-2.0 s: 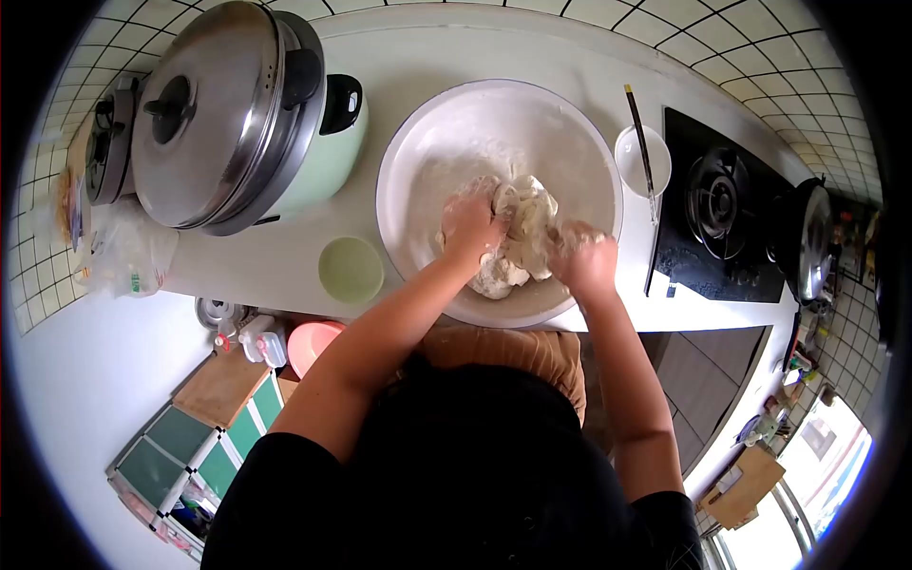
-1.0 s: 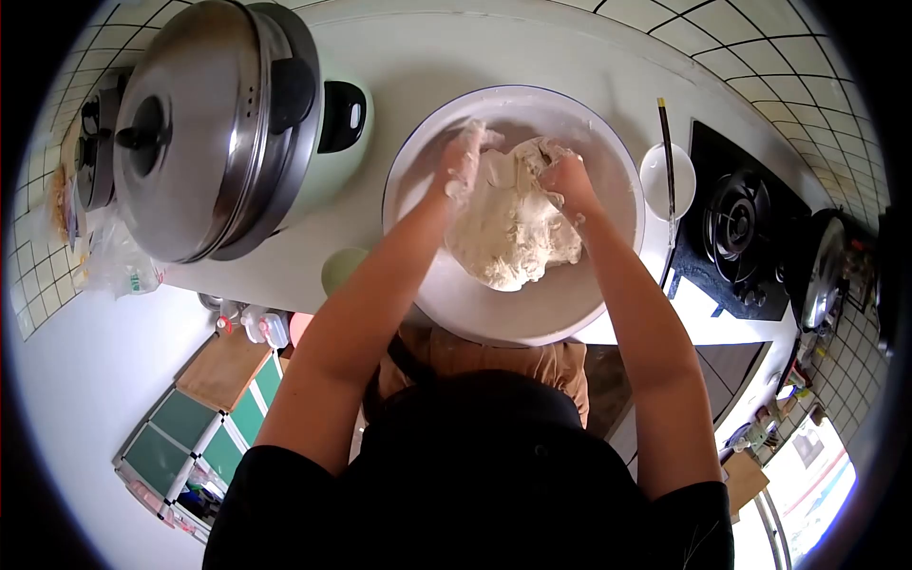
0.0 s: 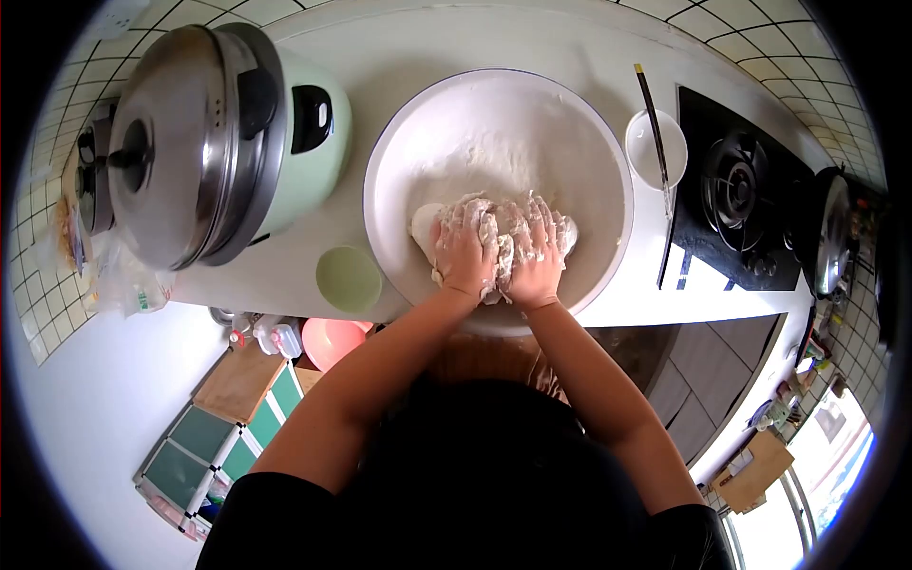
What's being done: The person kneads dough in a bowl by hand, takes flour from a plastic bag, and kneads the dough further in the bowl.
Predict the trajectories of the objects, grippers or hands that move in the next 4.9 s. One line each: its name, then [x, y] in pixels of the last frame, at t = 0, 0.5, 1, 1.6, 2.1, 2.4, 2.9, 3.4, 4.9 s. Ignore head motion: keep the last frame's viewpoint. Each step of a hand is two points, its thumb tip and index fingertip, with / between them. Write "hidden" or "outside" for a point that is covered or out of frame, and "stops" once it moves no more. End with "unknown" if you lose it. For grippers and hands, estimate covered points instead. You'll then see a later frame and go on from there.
lump of white dough: [494, 245] [496, 197] [501, 204] [531, 230] [522, 199] [507, 184] [503, 201] [503, 201] [486, 183]
left hand: [493, 228]/[487, 202] [497, 147]/[487, 120] [388, 147]/[413, 136] [557, 212]/[550, 175] [537, 218]/[542, 185] [511, 190]/[513, 157] [460, 165]/[457, 158] [482, 240]/[462, 243] [521, 181]/[528, 148]
right hand: [498, 241]/[510, 203] [514, 149]/[517, 132] [440, 214]/[431, 173] [570, 278]/[561, 248] [497, 194]/[497, 161] [462, 157]/[460, 126] [576, 233]/[577, 229] [534, 173]/[555, 157] [524, 173]/[537, 156]

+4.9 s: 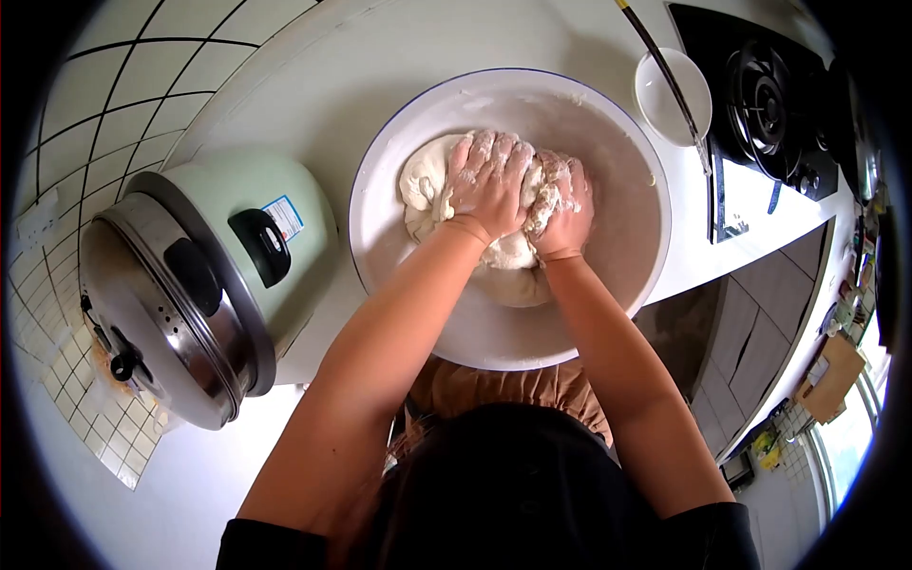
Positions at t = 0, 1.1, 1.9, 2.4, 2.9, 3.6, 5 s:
lump of white dough: [492, 207] [532, 277] [531, 246] [493, 212] [505, 216] [521, 226] [515, 262]
left hand: [529, 188]/[525, 147] [439, 241]/[452, 219] [557, 246]/[542, 215] [468, 161]/[450, 141] [448, 212]/[419, 198] [516, 280]/[514, 296] [533, 272]/[536, 227]
right hand: [530, 182]/[538, 155] [549, 298]/[534, 283] [519, 255]/[505, 219] [436, 164]/[435, 141] [546, 175]/[556, 127] [488, 187]/[465, 141] [525, 240]/[529, 208]

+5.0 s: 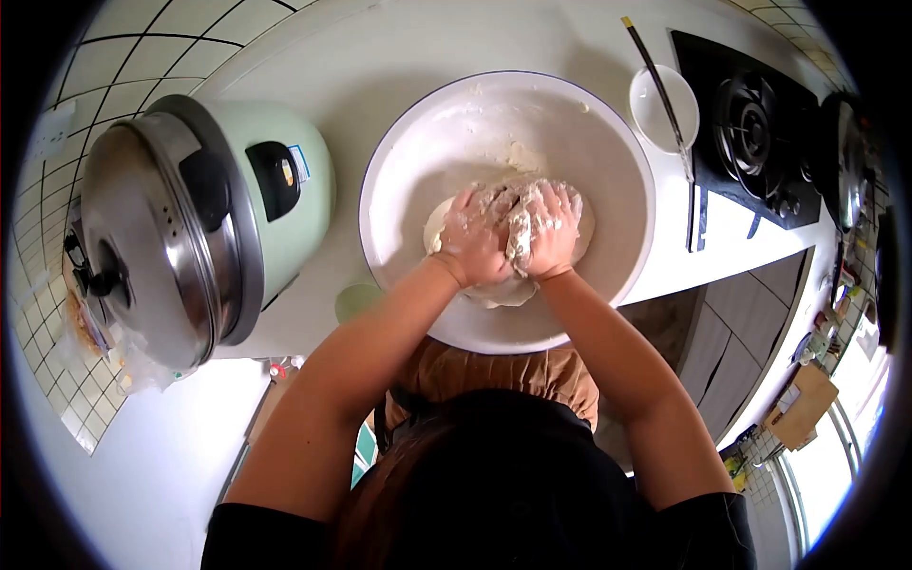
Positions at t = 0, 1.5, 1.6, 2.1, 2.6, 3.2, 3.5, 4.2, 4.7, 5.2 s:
lump of white dough: [506, 239] [515, 253] [510, 257] [507, 290] [493, 314] [499, 246] [511, 253] [510, 300] [532, 305] [534, 323]
large white enamel bowl with blue rim: [507, 212] [507, 212] [507, 212] [507, 212] [507, 212] [507, 212] [507, 212] [506, 257] stops
left hand: [521, 251]/[528, 208] [469, 256]/[483, 243] [457, 258]/[471, 250] [523, 260]/[507, 245] [500, 299]/[496, 261] [519, 212]/[510, 177] [477, 180]/[496, 172] [407, 244]/[422, 224] [532, 310]/[527, 265] [542, 328]/[540, 282]
right hand: [517, 219]/[524, 191] [534, 208]/[540, 176] [521, 232]/[530, 190] [481, 362]/[488, 341] [502, 311]/[518, 277] [512, 206]/[522, 184] [527, 212]/[518, 187] [509, 310]/[499, 287] [562, 265]/[552, 235] [511, 238]/[499, 210]

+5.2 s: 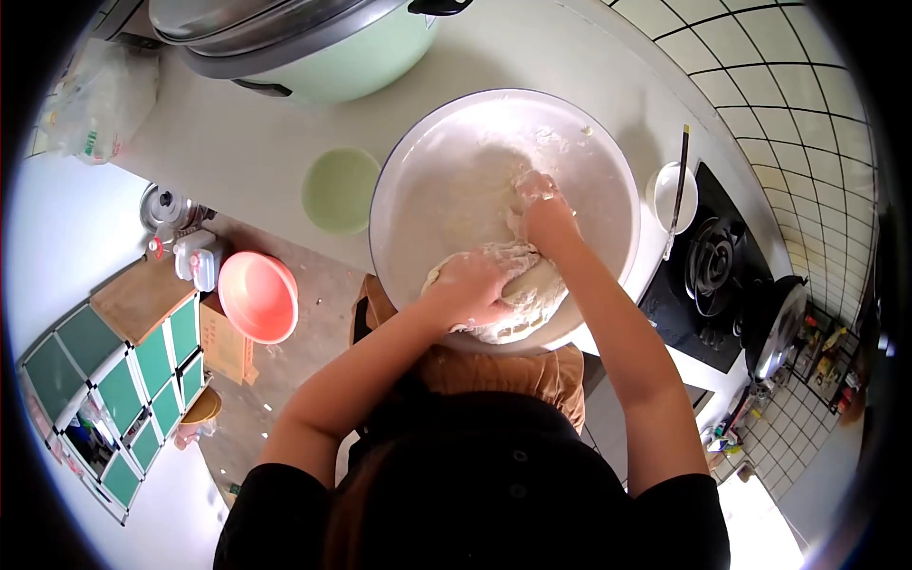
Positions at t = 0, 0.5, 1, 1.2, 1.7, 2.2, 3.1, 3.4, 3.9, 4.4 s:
lump of white dough: [502, 292] [497, 289] [492, 284] [499, 282] [502, 288] [494, 286] [509, 273] [512, 267] [503, 255] [508, 263]
left hand: [508, 301]/[529, 256] [489, 270]/[499, 251] [496, 218]/[506, 181] [507, 229]/[535, 195] [505, 221]/[509, 208] [491, 228]/[500, 189] [518, 270]/[529, 233] [512, 255]/[520, 218] [512, 234]/[513, 212] [508, 251]/[504, 211]
right hand: [511, 214]/[514, 186] [509, 223]/[508, 187] [524, 237]/[520, 221] [551, 224]/[549, 216] [555, 220]/[569, 199] [522, 234]/[525, 216] [577, 291]/[577, 268] [507, 304]/[508, 296] [557, 310]/[555, 290] [500, 315]/[496, 299]

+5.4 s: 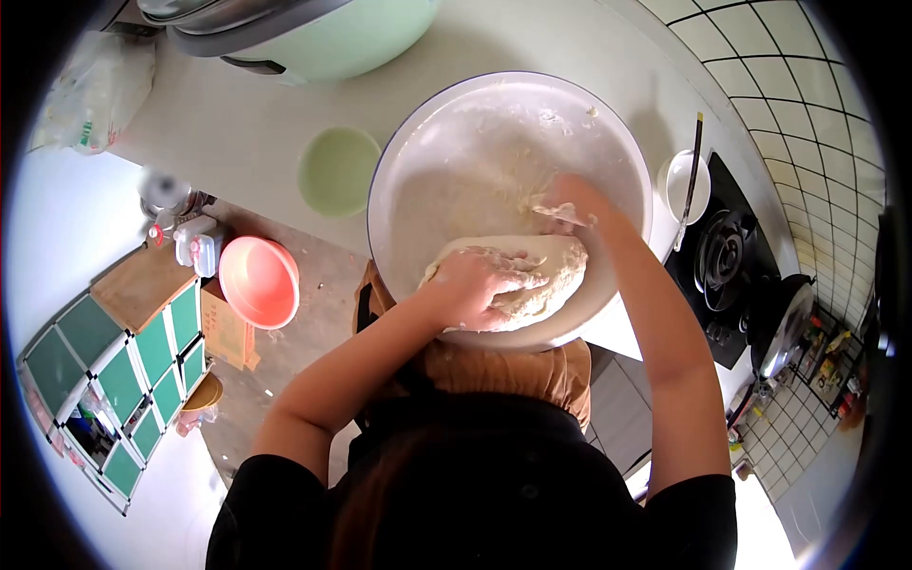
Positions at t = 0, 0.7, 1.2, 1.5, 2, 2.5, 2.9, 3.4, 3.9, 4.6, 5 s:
lump of white dough: [510, 281] [494, 281] [497, 278] [498, 277] [502, 275] [501, 269] [509, 264] [507, 260] [509, 266] [505, 260] [520, 251]
left hand: [504, 312]/[542, 280] [502, 318]/[542, 279] [508, 323]/[548, 275] [506, 321]/[543, 276] [504, 309]/[538, 270] [503, 300]/[541, 265] [512, 270]/[523, 253] [498, 200]/[509, 162] [507, 205]/[517, 186] [518, 204]/[521, 189] [528, 219]/[532, 205]
right hand: [534, 200]/[539, 210] [432, 192]/[437, 194] [465, 212]/[455, 174] [474, 199]/[460, 168] [509, 213]/[487, 200] [497, 177]/[497, 165] [539, 191]/[542, 166] [545, 211]/[550, 196] [538, 212]/[533, 200] [553, 206]/[550, 192] [560, 222]/[556, 198]

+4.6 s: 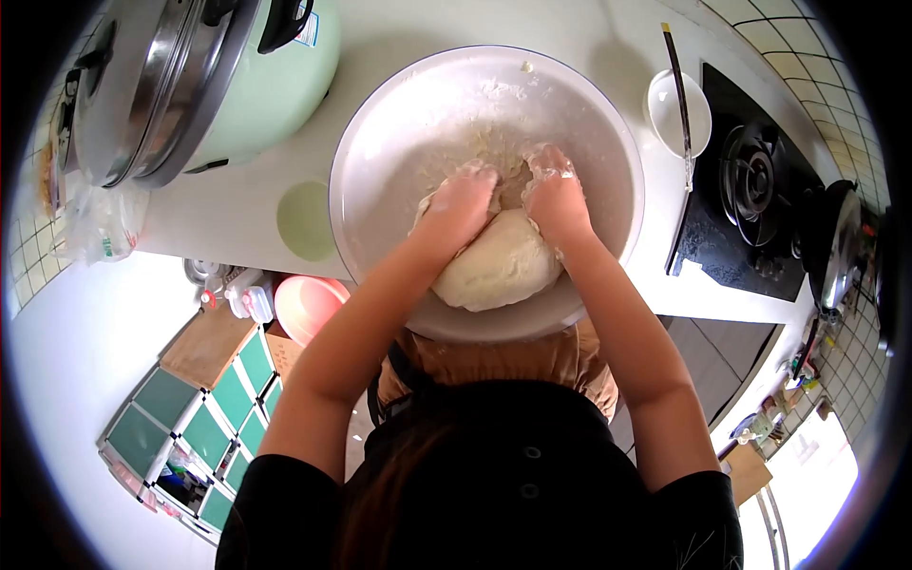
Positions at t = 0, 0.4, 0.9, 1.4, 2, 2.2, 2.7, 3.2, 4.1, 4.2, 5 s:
lump of white dough: [496, 254] [499, 245] [486, 237] [482, 229] [487, 233] [480, 242] [491, 257] [490, 222] [492, 207] [487, 201] [521, 216]
left hand: [491, 194]/[492, 176] [459, 226]/[470, 205] [482, 321]/[481, 273] [475, 312]/[463, 263] [373, 229]/[423, 223] [398, 212]/[389, 188] [505, 258]/[494, 212] [498, 219]/[490, 180] [422, 125]/[435, 117] [393, 128]/[417, 112] [535, 221]/[543, 181]
right hand: [531, 182]/[526, 168] [531, 203]/[524, 177] [517, 227]/[505, 178] [528, 221]/[515, 172] [518, 224]/[512, 175] [514, 248]/[509, 206] [542, 274]/[540, 236] [495, 204]/[495, 165] [496, 154]/[495, 136] [465, 185]/[472, 159] [563, 261]/[553, 234]

